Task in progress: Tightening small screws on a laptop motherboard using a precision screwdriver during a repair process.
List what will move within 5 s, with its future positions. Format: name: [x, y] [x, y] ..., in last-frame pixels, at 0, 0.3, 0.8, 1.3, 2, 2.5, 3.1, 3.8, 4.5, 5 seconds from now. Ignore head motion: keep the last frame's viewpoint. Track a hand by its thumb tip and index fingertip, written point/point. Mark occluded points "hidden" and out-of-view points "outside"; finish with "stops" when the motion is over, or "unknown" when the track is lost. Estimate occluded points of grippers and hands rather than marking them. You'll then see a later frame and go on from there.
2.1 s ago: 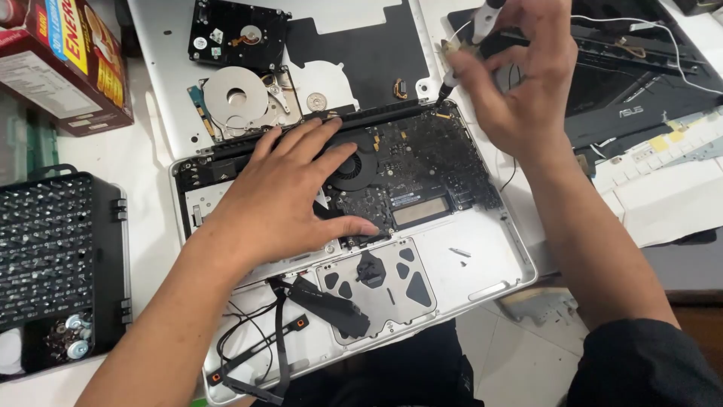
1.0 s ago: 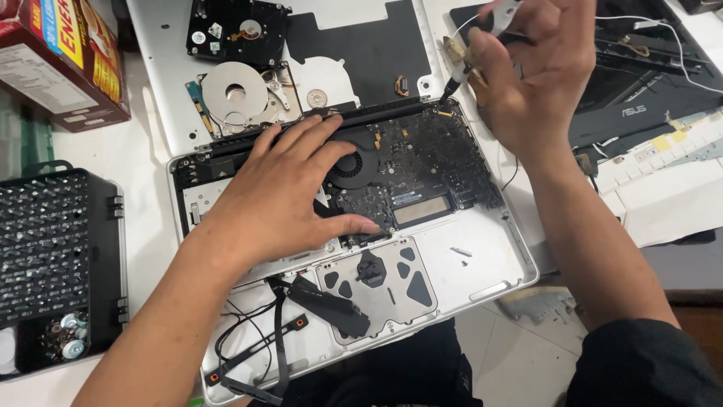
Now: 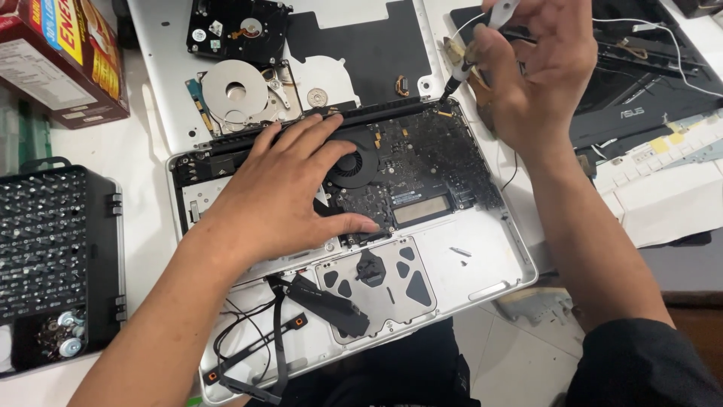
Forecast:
black and white precision screwdriver: [482, 38] [485, 39] [481, 41] [485, 39] [485, 37] [483, 40] [483, 38] [505, 48] [516, 71] [522, 54]
left hand: [379, 231]/[357, 148] [377, 230]/[357, 146] [378, 229]/[356, 146] [379, 230]/[357, 147] [379, 230]/[358, 147] [378, 230]/[356, 147] [378, 229]/[357, 147] [395, 210]/[385, 160] [460, 243]/[432, 264] [460, 268]/[454, 234]
right hand: [481, 22]/[510, 0] [478, 19]/[527, 14] [483, 24]/outside [493, 22]/outside [471, 32]/outside [487, 28]/outside [477, 33]/outside [492, 36]/outside [496, 73]/outside [509, 43]/[538, 45]

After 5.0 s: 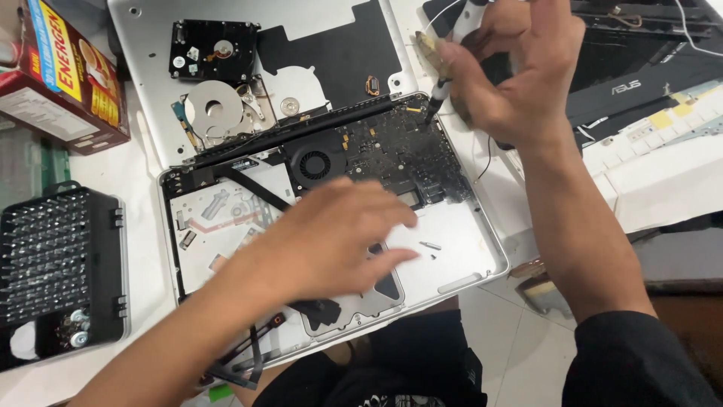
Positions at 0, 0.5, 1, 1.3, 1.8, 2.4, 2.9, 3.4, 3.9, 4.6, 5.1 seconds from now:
black and white precision screwdriver: [458, 47] [474, 37] [464, 38] [465, 38] [461, 44] [439, 60] [443, 68] [452, 126] [450, 131] [495, 155] [497, 160]
left hand: [416, 263]/[418, 229] [387, 207]/[366, 124] [380, 204]/[372, 116] [382, 205]/[368, 115] [381, 205]/[369, 112] [385, 206]/[371, 116] [384, 204]/[366, 124] [388, 207]/[366, 122] [386, 208]/[365, 122] [382, 208]/[363, 124] [378, 207]/[360, 126]
right hand: [441, 39]/[472, 36] [457, 14]/[499, 6] [451, 11]/[488, 33] [452, 14]/[489, 31] [450, 13]/[490, 37] [426, 50]/outside [447, 34]/outside [444, 125]/[472, 67] [446, 136]/[478, 75] [497, 148]/[557, 115] [488, 147]/[553, 120]

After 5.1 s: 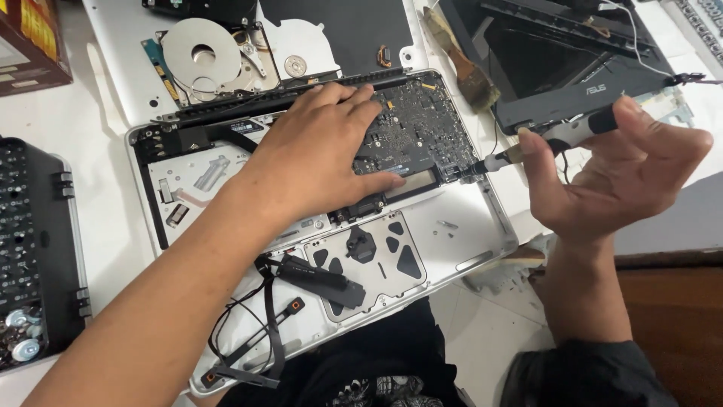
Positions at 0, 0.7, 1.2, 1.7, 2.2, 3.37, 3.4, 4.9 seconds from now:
left hand: [400, 187]/[379, 99] [400, 186]/[379, 99] [400, 187]/[379, 99] [397, 164]/[381, 101] [389, 162]/[379, 102] stops
right hand: [529, 130]/[614, 106] [541, 139]/[631, 125] [537, 136]/[632, 122] [539, 131]/[632, 115] [531, 124]/[620, 107] [529, 133]/[604, 106] [532, 134]/[598, 108] [522, 132]/[601, 96]

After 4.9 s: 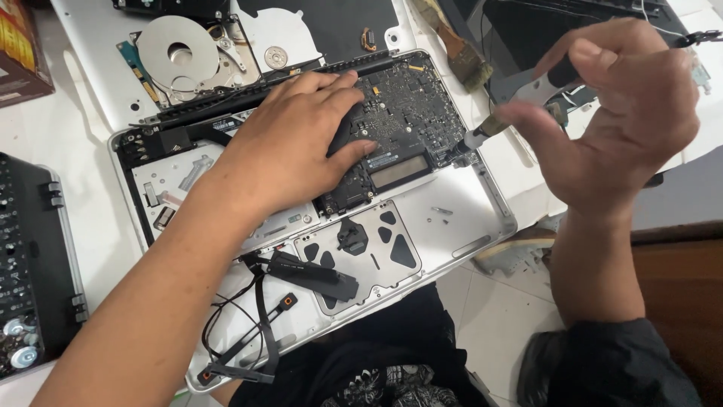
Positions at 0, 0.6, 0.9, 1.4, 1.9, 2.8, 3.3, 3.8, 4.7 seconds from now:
black and white precision screwdriver: [514, 110] [506, 108] [506, 106] [504, 103] [519, 101] [505, 117] [514, 118] [519, 120] [534, 148]
left hand: [372, 148]/[360, 91] [374, 151]/[363, 91] [373, 149]/[361, 92] [375, 149]/[362, 91] [372, 148]/[360, 91] [371, 150]/[360, 90] [371, 149]/[361, 89] [371, 148]/[360, 89] [428, 228]/[402, 231]
right hand: [503, 108]/[583, 62] [497, 122]/[562, 68] [488, 123]/[573, 51] [532, 88]/[555, 63] [518, 96]/[580, 41] [509, 117]/[504, 84] [497, 117]/[491, 89] [485, 147]/[509, 94] [531, 145]/[545, 116]

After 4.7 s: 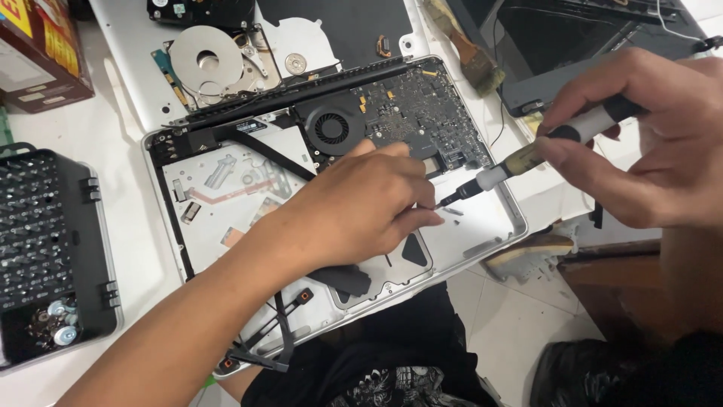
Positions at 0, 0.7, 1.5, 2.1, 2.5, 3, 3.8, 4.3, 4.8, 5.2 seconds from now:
black and white precision screwdriver: [544, 147] [552, 149] [464, 146] [463, 151] [445, 157] [434, 151] [415, 154] [428, 154] stops
left hand: [440, 226]/[414, 229] [384, 175]/[384, 185] [370, 196]/[376, 146] [370, 198]/[376, 150] stops
right hand: [542, 144]/[555, 116] [557, 143]/[566, 119] [465, 143]/[480, 127] [465, 143]/[482, 128] [436, 143]/[471, 140] [426, 148]/[444, 134] [437, 176]/[380, 101] [446, 165]/[425, 125] [397, 174]/[428, 109] [391, 170]/[452, 126]

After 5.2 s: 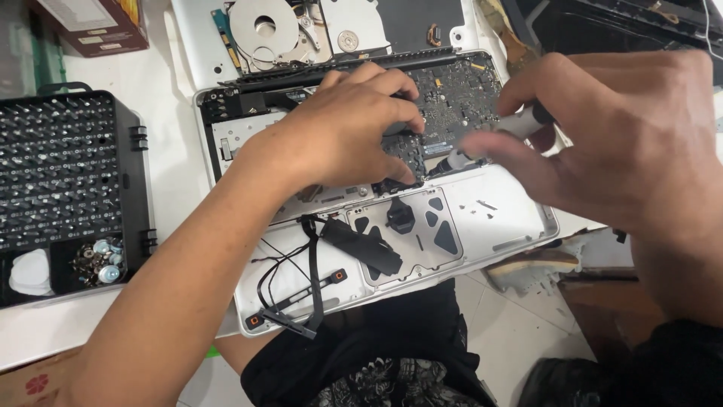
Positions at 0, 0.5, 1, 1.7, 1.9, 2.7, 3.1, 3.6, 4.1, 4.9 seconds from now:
black and white precision screwdriver: [489, 140] [493, 140] [488, 139] [488, 137] [489, 140] [504, 136] [615, 115] [675, 149] [642, 148] [641, 151]
left hand: [415, 181]/[422, 138] [416, 182]/[423, 140] [416, 181]/[423, 139] [415, 182]/[422, 138] [414, 182]/[422, 138] [415, 182]/[424, 140] [466, 184]/[462, 164] [505, 206]/[468, 203] [511, 219]/[492, 197] [506, 171]/[503, 68]
right hand: [454, 152]/[521, 115] [515, 152]/[503, 108] [483, 122]/[507, 116] [489, 155]/[491, 103] [486, 112]/[498, 117] [508, 110]/[520, 102] [649, 68]/[659, 64] outside/[715, 125] [693, 136]/[678, 146] [687, 138]/[674, 146]

